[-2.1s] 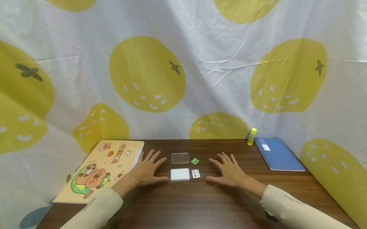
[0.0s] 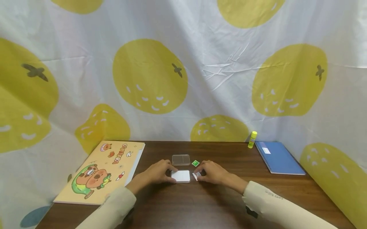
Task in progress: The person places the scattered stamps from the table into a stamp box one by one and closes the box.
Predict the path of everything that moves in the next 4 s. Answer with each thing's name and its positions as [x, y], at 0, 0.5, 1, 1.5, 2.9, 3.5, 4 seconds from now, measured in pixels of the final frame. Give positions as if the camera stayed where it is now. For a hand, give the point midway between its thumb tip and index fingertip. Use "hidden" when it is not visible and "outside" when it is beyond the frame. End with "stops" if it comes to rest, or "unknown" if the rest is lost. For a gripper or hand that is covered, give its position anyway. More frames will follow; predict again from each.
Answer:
white stamp with red picture: [197, 176] [198, 176] [198, 176] [197, 175] [185, 175] [178, 176] [176, 177]
right hand: [198, 172] [198, 173] [197, 173] [198, 172] [187, 168] [182, 171] [181, 171]

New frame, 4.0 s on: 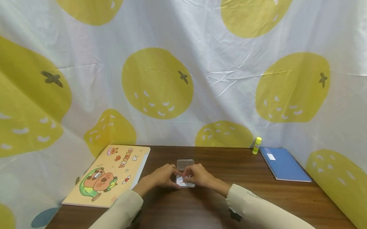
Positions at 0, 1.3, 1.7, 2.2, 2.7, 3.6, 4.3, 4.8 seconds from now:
right hand: [186, 175] [185, 174] [196, 167] [204, 164] [202, 166] [202, 168] stops

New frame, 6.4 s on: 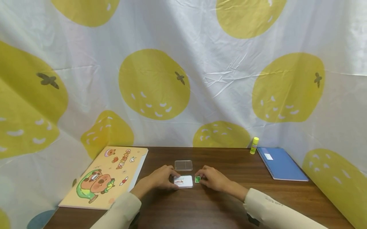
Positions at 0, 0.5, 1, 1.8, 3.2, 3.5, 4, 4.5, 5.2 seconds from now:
small green stamp: [198, 179] [197, 179] [197, 180] [193, 175] [189, 181] stops
left hand: [182, 179] [181, 178] [181, 178] [181, 179] [181, 179] [181, 179] [181, 179] [181, 175] [177, 169]
right hand: [199, 175] [199, 175] [199, 175] [195, 169] [191, 174] [191, 175] [191, 175] [192, 175] [198, 169]

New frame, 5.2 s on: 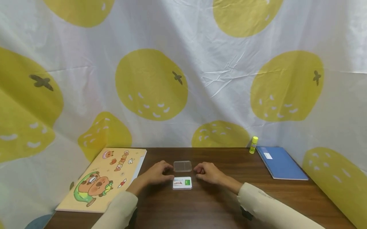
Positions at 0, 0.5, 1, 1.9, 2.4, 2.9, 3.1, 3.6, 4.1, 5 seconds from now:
clear plastic box lid: [182, 166] [182, 166] [183, 165] [182, 168] [182, 170] [182, 180] stops
left hand: [176, 170] [177, 164] [180, 163] [181, 166] [180, 167] [178, 177] [179, 179] stops
right hand: [197, 170] [195, 164] [189, 162] [189, 166] [189, 168] [188, 176] [188, 178] [188, 179] stops

